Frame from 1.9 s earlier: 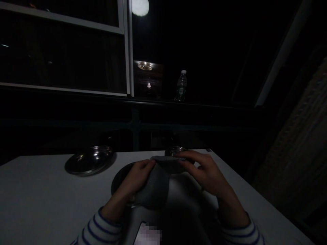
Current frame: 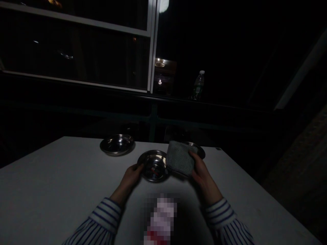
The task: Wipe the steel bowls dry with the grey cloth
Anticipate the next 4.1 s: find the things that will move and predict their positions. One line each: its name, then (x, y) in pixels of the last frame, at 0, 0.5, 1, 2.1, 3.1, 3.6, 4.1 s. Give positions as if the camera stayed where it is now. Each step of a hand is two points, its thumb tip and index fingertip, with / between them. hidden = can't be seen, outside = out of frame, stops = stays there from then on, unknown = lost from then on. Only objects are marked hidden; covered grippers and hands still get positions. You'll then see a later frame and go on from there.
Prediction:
grey cloth: (180, 159) (178, 161) (196, 156) (153, 172) (142, 172) (141, 176) hidden
left hand: (144, 163)/(145, 164) (143, 156)/(147, 151) (140, 158)/(146, 156) (142, 164)/(147, 165) (139, 164)/(144, 164) stops
right hand: (188, 151)/(184, 150) (177, 165)/(175, 156) (197, 155)/(194, 152) (153, 181)/(147, 180) (142, 170)/(141, 167) (138, 177)/(138, 174) unknown

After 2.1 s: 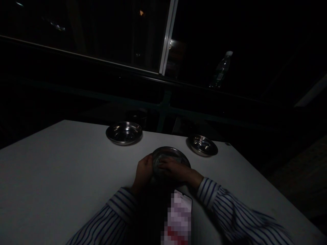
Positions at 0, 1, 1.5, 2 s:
grey cloth: (165, 164) (152, 163) (151, 167) hidden
left hand: (153, 155)/(159, 157) (150, 155)/(155, 155) (147, 154)/(153, 154) (149, 153)/(154, 156)
right hand: (164, 173)/(158, 171) (153, 161)/(151, 158) (149, 168)/(148, 165) unknown

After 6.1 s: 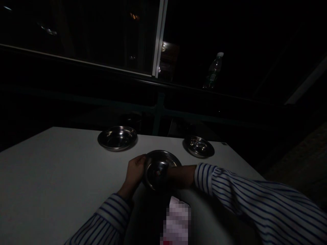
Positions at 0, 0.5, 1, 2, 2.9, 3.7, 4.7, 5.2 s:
grey cloth: hidden (167, 152) (158, 151) (149, 155) (148, 155) (149, 155) (178, 189) (172, 178)
left hand: (147, 157)/(149, 155) (149, 157)/(152, 154) (148, 154)/(151, 155) (145, 155)/(149, 154) (145, 155)/(149, 154) (142, 155)/(147, 154) stops
right hand: (162, 184)/(158, 189) (165, 164)/(165, 166) (158, 155)/(155, 155) (149, 156)/(147, 155) (147, 153)/(147, 151) (150, 153)/(147, 150) (171, 179)/(164, 171) (174, 181)/(170, 178)

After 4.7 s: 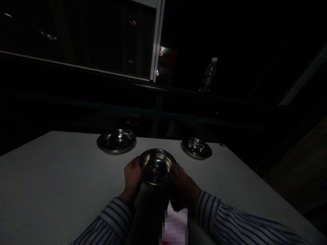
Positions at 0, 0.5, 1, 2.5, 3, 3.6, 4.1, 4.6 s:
grey cloth: (177, 191) (169, 180) (162, 181) (142, 160) (145, 155) (170, 162) (153, 169) (173, 175)
steel bowl with a label inside: (157, 167) (158, 167) (160, 167) (160, 161) (155, 165) stops
right hand: (169, 181)/(163, 173) (173, 183)/(168, 180) (145, 177)/(142, 174) (140, 153)/(142, 152) (144, 148)/(146, 145) (165, 156)/(166, 153) (156, 171)/(152, 169) (172, 155)/(170, 153)

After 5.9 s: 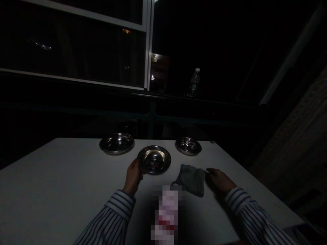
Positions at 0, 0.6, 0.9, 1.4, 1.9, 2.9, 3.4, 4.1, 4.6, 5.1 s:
steel bowl with a label inside: (154, 160) (154, 160) (154, 161) (158, 151) (166, 147) (164, 147) (164, 144) (168, 140) stops
left hand: (140, 159)/(144, 162) (137, 160)/(142, 161) (140, 158)/(144, 159) (141, 155)/(144, 153) (149, 151)/(151, 151) (150, 149)/(151, 151) (151, 146)/(150, 148) (152, 143)/(153, 145) (178, 148)/(178, 152) unknown
right hand: (208, 174)/(203, 171) (181, 161)/(179, 162) (167, 161)/(171, 168) (176, 151)/(174, 156) (181, 147)/(177, 150) (172, 149)/(173, 152) (171, 149)/(168, 147) (185, 144)/(181, 142) (202, 142)/(200, 141) (199, 145)/(198, 148)

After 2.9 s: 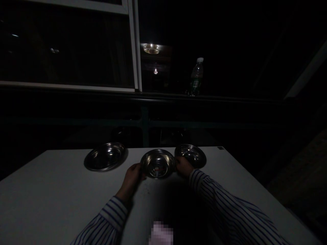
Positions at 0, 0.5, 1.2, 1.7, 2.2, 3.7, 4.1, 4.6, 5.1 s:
small shallow steel bowl: (191, 156) (191, 156) (191, 156) (191, 156) (191, 156) (196, 153) (186, 148) (166, 149) (158, 154)
left hand: (143, 164)/(145, 165) (144, 160)/(145, 160) (143, 158)/(145, 160) (175, 163)/(177, 168) unknown
right hand: (170, 162)/(171, 165) (169, 161)/(165, 158) (185, 156)/(181, 152) (207, 153)/(204, 151) (203, 153)/(203, 156) (208, 149)/(208, 153) (200, 144)/(199, 148) (180, 144)/(181, 149) (171, 150)/(173, 155)

